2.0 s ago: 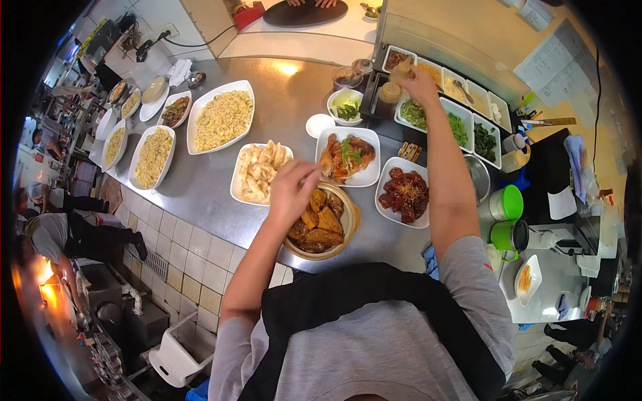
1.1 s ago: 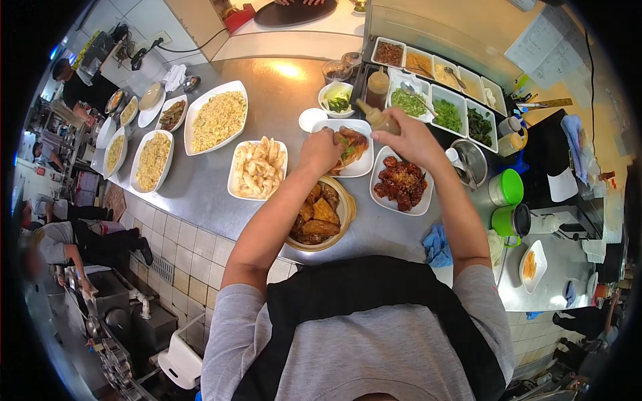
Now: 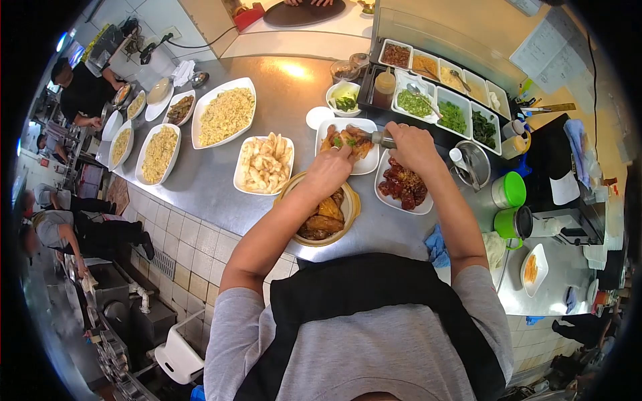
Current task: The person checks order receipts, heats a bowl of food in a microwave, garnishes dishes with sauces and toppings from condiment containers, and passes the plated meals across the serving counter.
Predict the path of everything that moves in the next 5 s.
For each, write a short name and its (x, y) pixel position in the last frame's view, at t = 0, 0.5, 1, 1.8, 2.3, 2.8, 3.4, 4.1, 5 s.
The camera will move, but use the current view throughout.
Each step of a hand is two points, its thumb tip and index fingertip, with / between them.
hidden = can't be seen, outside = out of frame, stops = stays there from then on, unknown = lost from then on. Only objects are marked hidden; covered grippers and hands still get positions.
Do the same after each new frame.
tan clay pot of braised food: (323, 215) (323, 215) (323, 215) (323, 215) (323, 215) (323, 215) (316, 210) (504, 348) (567, 286)
squeeze bottle of light sauce: (382, 138) (368, 144) (377, 152) (393, 57) hidden hidden hidden hidden hidden
pale green cloth: (495, 250) (495, 250) (495, 250) (495, 250) (495, 250) (488, 248) (487, 248) (481, 255) (481, 255)
left hand: (346, 164)/(347, 161) (311, 183)/(312, 175) (250, 204)/(248, 198) (253, 207)/(247, 198) (253, 206)/(245, 197) (258, 208)/(260, 201) (287, 224)/(292, 215) (497, 348)/(497, 337) (512, 272)/(506, 262)
right hand: (397, 150)/(394, 134) (387, 146)/(381, 137) (388, 164)/(385, 148) (383, 68)/(395, 55) (433, 61)/(440, 47) (474, 254)/(486, 248) (467, 256)/(479, 246) (515, 366)/(514, 348) (569, 301)/(567, 294)

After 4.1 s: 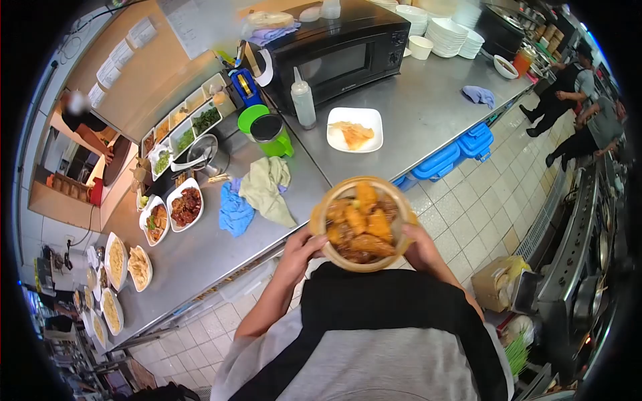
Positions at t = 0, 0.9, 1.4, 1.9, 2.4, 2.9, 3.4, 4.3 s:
tan clay pot of braised food: (363, 224) (447, 92) (448, 71) (448, 71) (448, 71) (429, 88) (323, 65) hidden
small white plate of orange food: (355, 130) (322, 142) stops
black microwave door: (331, 68) (331, 68) (331, 68) (331, 68) (351, 76) (344, 83) (343, 81) (335, 59)
left hand: (323, 237)/(328, 226) (305, 163)/(301, 163) (390, 50)/(378, 40) (402, 25)/(386, 14) (430, 46)/(413, 40) (438, 67)/(419, 63) (438, 70)/(419, 64) (403, 30)/(388, 16)
right hand: (404, 225)/(391, 209) (464, 98)/(457, 96) (426, 71)/(423, 59) (392, 71)/(398, 63) (459, 72)/(459, 63) (452, 86)/(442, 86) (341, 60)/(335, 67) (401, 58)/(404, 63)

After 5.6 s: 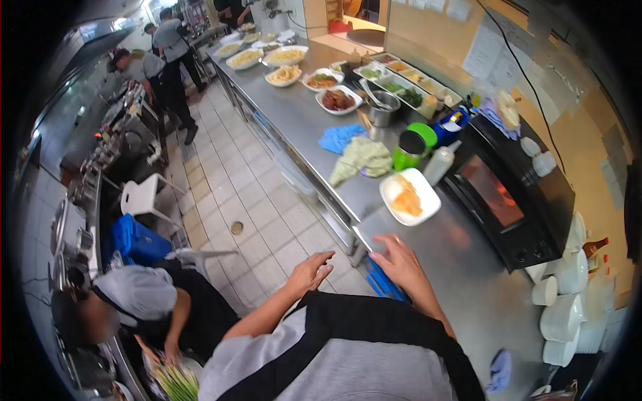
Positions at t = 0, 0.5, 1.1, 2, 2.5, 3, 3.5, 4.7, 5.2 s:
bright blue cloth: (340, 137) (336, 134) (299, 125) (342, 129) (342, 145) stops
white dish of eggplant stir-fry: hidden hidden (248, 33) (270, 45) (276, 32) (329, 19) (369, 25) (372, 27) (341, 19)
metal condiment spoon: hidden hidden hidden hidden (399, 58) (424, 83) (417, 89) (414, 82) (416, 80)
left hand: (331, 268)/(332, 254) (245, 223)/(245, 210) (278, 126)/(280, 113) (275, 50)/(279, 50) (273, 41)/(276, 41) (316, 28)/(321, 31) (367, 35)/(371, 40) (369, 39)/(373, 42) (331, 31)/(337, 35)
right hand: (374, 256)/(378, 239) (330, 142)/(335, 131) (289, 122)/(292, 116) (314, 76)/(319, 72) (396, 64)/(400, 68) (425, 80)/(427, 82) (416, 84)/(415, 86) (414, 66)/(419, 66) (436, 83)/(449, 89)

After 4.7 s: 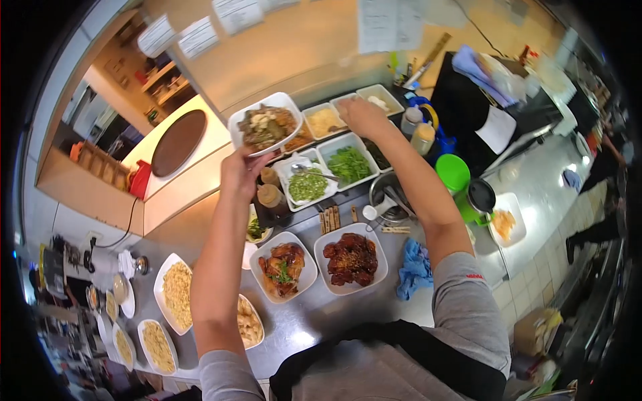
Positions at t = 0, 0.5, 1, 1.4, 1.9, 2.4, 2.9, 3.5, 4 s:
squeeze bottle of dark sauce: (272, 202) (270, 199) (268, 197) (233, 210) (255, 272) (260, 193) (274, 208) stops
bright blue cloth: (413, 269) (413, 269) (413, 269) (413, 269) (413, 269) (413, 269) (413, 269) (418, 281) (421, 272)
white dish of eggplant stir-fry: (266, 125) (249, 183) (216, 303) (218, 318) (226, 315) (231, 318) (315, 332) (380, 330) (385, 340)
left hand: (250, 149)/(258, 147) (224, 222)/(236, 213) (218, 329)/(219, 315) (228, 332)/(229, 319) (235, 328)/(235, 313) (237, 337)/(234, 321) (289, 351)/(293, 334) (355, 337)/(357, 319) (355, 350)/(362, 333)
right hand: (348, 111)/(348, 106) (409, 106)/(422, 97) (273, 214)/(274, 188) (233, 232)/(225, 204) (269, 284)/(251, 268) (252, 211)/(252, 178) (410, 270)/(412, 263) (417, 293)/(422, 286) (427, 287)/(431, 280)

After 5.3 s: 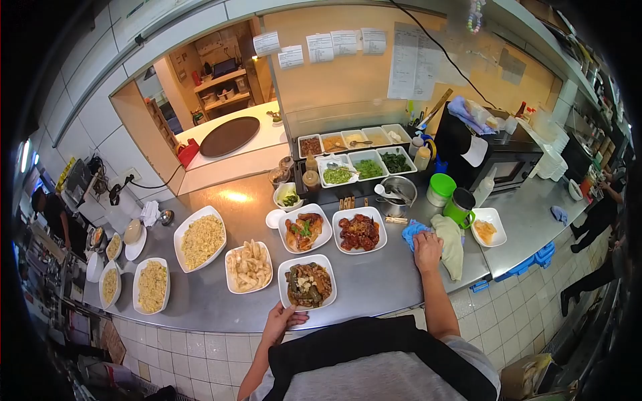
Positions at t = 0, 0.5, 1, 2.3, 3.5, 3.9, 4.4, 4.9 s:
white dish of pale fried strips: (249, 267) (249, 267) (249, 267) (251, 266) (235, 286) (238, 283) (246, 275) (264, 258)
left hand: (293, 305)/(296, 303) (294, 301)/(299, 297) (293, 300)/(297, 296) (232, 285)/(235, 280) (242, 312)/(228, 308) (240, 311)/(233, 302) (233, 301)/(236, 290) (243, 283)/(245, 273)

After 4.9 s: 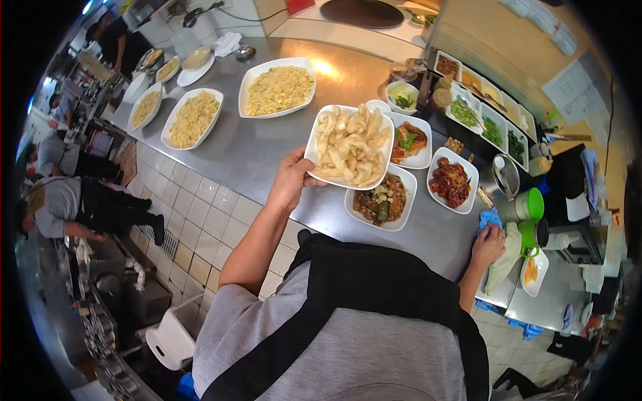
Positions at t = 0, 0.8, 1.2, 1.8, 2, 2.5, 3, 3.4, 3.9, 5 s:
white dish of pale fried strips: (350, 146) (435, 178) (450, 197) (444, 196) (429, 183) (302, 165) (310, 157) stops
left hand: (313, 163)/(320, 151) (404, 195)/(405, 174) (419, 206)/(421, 190) (415, 203)/(420, 191) (395, 195)/(401, 181) (274, 185)/(277, 175) (258, 152)/(262, 152) (256, 153)/(260, 152) (259, 150)/(261, 162) (262, 150)/(270, 154)
right hand: (488, 229)/(492, 223) (460, 211)/(473, 196) (476, 206)/(484, 200) (460, 213)/(469, 199) (481, 209)/(493, 197) (491, 233)/(498, 230) (492, 232)/(497, 232) (491, 232)/(497, 232) (492, 231)/(497, 231) (399, 233)/(406, 210)

